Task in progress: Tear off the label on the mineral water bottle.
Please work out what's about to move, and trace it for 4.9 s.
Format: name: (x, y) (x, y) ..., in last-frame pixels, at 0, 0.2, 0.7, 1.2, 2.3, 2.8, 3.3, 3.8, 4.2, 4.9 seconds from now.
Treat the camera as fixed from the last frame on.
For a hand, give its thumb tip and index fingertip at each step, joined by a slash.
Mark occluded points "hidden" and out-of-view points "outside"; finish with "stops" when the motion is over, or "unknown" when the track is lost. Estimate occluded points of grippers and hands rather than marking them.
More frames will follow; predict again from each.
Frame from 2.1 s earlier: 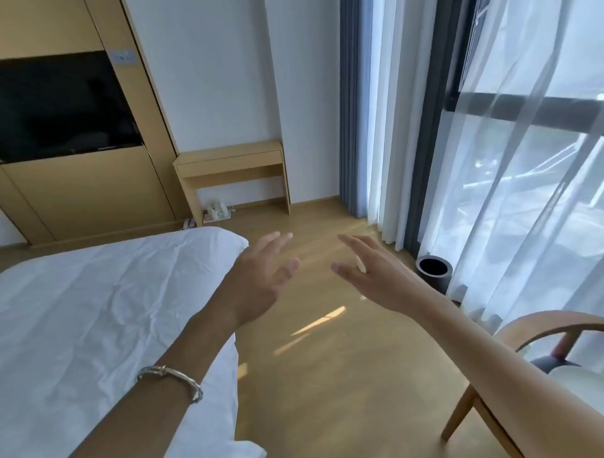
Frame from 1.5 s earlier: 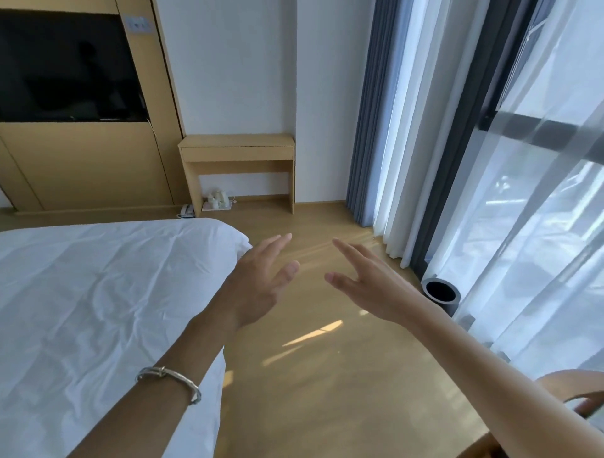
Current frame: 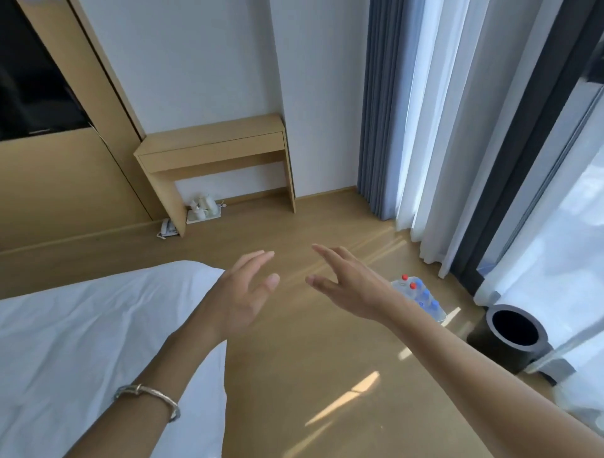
left hand: (276, 270)/(276, 246) (291, 236)/(291, 218) (334, 153)/(335, 143) (403, 133)/(404, 126) (464, 112)/(478, 109) (452, 141)/(464, 141) (419, 219)/(427, 221) (408, 243)/(415, 244) (414, 258)/(421, 258) (407, 270)/(413, 271)
right hand: (306, 273)/(313, 239) (319, 244)/(325, 218) (351, 167)/(360, 154) (415, 141)/(427, 133) (469, 121)/(488, 121) (458, 152)/(476, 153) (427, 227)/(437, 230) (414, 250)/(421, 253) (419, 265)/(426, 267) (418, 278)/(422, 280)

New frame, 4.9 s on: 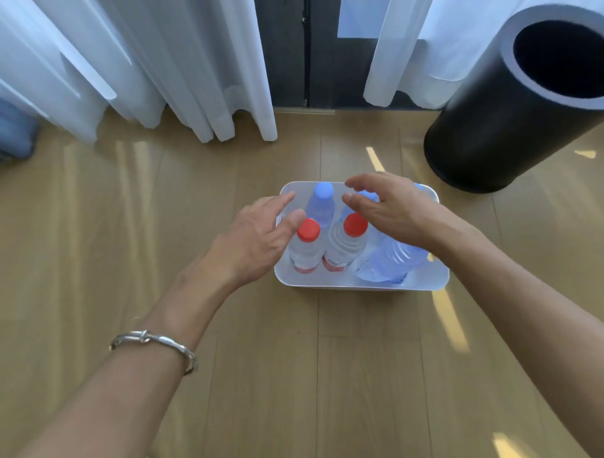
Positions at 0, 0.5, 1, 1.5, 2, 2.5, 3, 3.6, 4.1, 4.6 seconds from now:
purple-tinted bottle with logo cap: (393, 262) (393, 262) (396, 247) (408, 232) (406, 257) (409, 262) stops
clear water bottle with red cap: (343, 245) (343, 245) (343, 245) (343, 245) (343, 245) (345, 246) (363, 208) (388, 160) (394, 171) (403, 167)
red and white bottle label: (335, 263) (335, 263) (335, 263) (335, 263) (335, 263) (335, 263) (359, 243) (370, 199) (377, 204) (385, 197)
left hand: (302, 206)/(296, 186) (421, 226)/(413, 195) (386, 247)/(394, 226) (423, 297)/(423, 276) (406, 223)/(411, 200) (361, 231)/(355, 220) (397, 151)/(386, 125) (413, 206)/(369, 124) (390, 182)/(381, 131) (419, 234)/(395, 137)
right hand: (345, 190)/(343, 180) (427, 250)/(422, 231) (411, 218)/(423, 225) (420, 195)/(435, 202) (414, 239)/(423, 231) (369, 244)/(367, 215) (347, 219)/(343, 177) (403, 94)/(397, 102) (413, 99)/(399, 118) (425, 93)/(409, 116)

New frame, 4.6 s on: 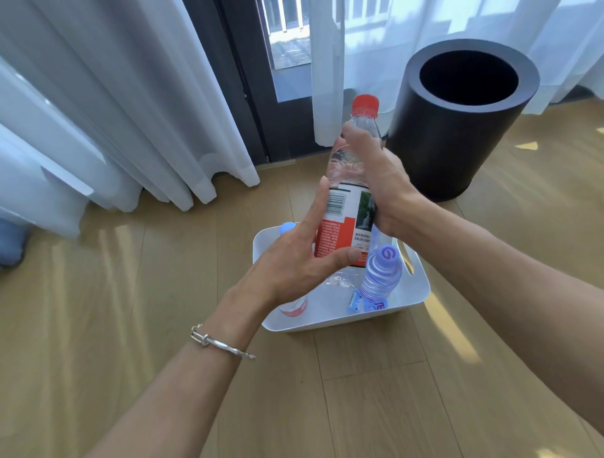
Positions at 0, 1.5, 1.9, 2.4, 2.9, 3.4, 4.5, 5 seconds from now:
clear water bottle with red cap: (348, 194) (359, 200) (358, 197) (357, 199) (361, 201) (360, 205) stops
red and white bottle label: (344, 224) (353, 231) (354, 230) (353, 232) (354, 231) (355, 231) (351, 237) (351, 231)
left hand: (363, 249)/(323, 171) (345, 270)/(334, 192) (349, 268)/(329, 192) (338, 255)/(325, 192) (348, 265)/(335, 204) (337, 258)/(327, 266) (353, 259)/(331, 240) (332, 224)/(312, 244)
right hand: (338, 131)/(339, 151) (342, 144)/(351, 158) (338, 143)/(350, 154) (338, 145)/(349, 157) (343, 145)/(352, 158) (345, 150)/(354, 163) (336, 156)/(342, 166) (342, 148)/(341, 164)

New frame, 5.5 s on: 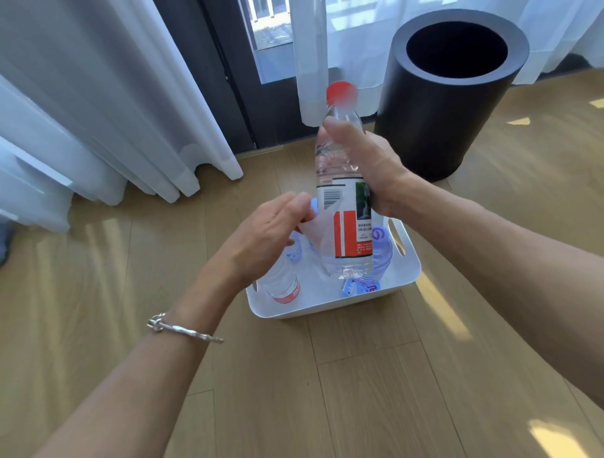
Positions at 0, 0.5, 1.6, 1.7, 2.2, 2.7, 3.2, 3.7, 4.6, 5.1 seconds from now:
clear water bottle with red cap: (343, 183) (333, 187) (326, 175) (315, 176) (271, 172) (261, 172) (159, 138) (191, 133) (320, 184) (324, 190)
red and white bottle label: (340, 218) (337, 222) (328, 221) (317, 226) (283, 222) (287, 220) (316, 215) (400, 208) (430, 234) (420, 227)
left hand: (311, 195)/(317, 225) (326, 199)/(309, 216) (337, 167)/(311, 147) (337, 167)/(305, 148) (268, 144)/(286, 152) (256, 140)/(275, 149) (191, 106)/(153, 119) (230, 121)/(194, 122) (357, 200)/(323, 166) (361, 207)/(324, 170)
right hand: (321, 127)/(320, 143) (314, 131)/(314, 147) (308, 112)/(308, 129) (293, 111)/(296, 131) (281, 131)/(267, 170) (280, 192)/(287, 191) (304, 215)/(315, 221) (380, 176)/(392, 194) (394, 220)/(414, 215) (392, 200)/(407, 197)

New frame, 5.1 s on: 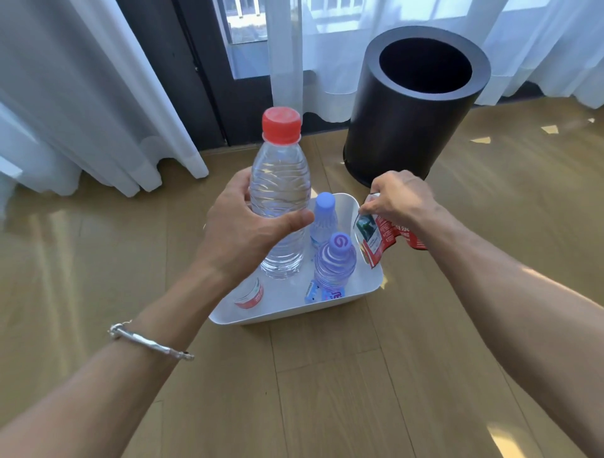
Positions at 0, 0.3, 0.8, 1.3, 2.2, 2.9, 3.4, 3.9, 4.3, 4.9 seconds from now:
clear water bottle with red cap: (281, 194) (283, 205) (288, 222) (295, 258) (282, 266) (258, 274) stops
clear water bottle with red cap: (246, 291) (246, 291) (246, 291) (246, 291) (219, 288) (140, 255) (185, 179) (193, 175) (217, 181) (213, 163)
red and white bottle label: (383, 236) (377, 247) (379, 260) (354, 267) stops
left hand: (319, 214)/(284, 173) (317, 225)/(284, 183) (320, 242)/(287, 195) (321, 272)/(291, 239) (237, 230)/(230, 217) (200, 177)/(147, 212) (228, 159)/(202, 113) (268, 224)/(213, 148) (276, 209)/(263, 190) (247, 165)/(227, 154)
right hand: (358, 207)/(373, 205) (346, 227)/(366, 221) (344, 230)/(368, 224) (293, 140)/(301, 188) (276, 246)/(283, 243) (215, 251)/(215, 219) (224, 160)/(204, 174) (236, 147)/(209, 173) (263, 140)/(223, 172) (220, 138)/(222, 154)

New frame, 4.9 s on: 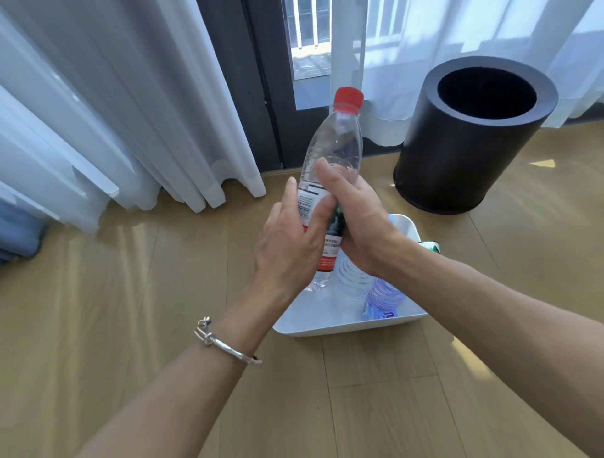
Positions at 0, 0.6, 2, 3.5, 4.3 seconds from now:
clear water bottle with red cap: (328, 187) (329, 191) (340, 188) (314, 237) (272, 243)
left hand: (335, 188)/(306, 178) (294, 191)/(298, 174) (292, 193)/(325, 213) (338, 176)/(312, 168) (291, 179)/(302, 171)
right hand: (311, 165)/(305, 178) (314, 169)/(311, 176) (333, 163)/(330, 172) (291, 227)/(286, 206) (291, 256)/(268, 237)

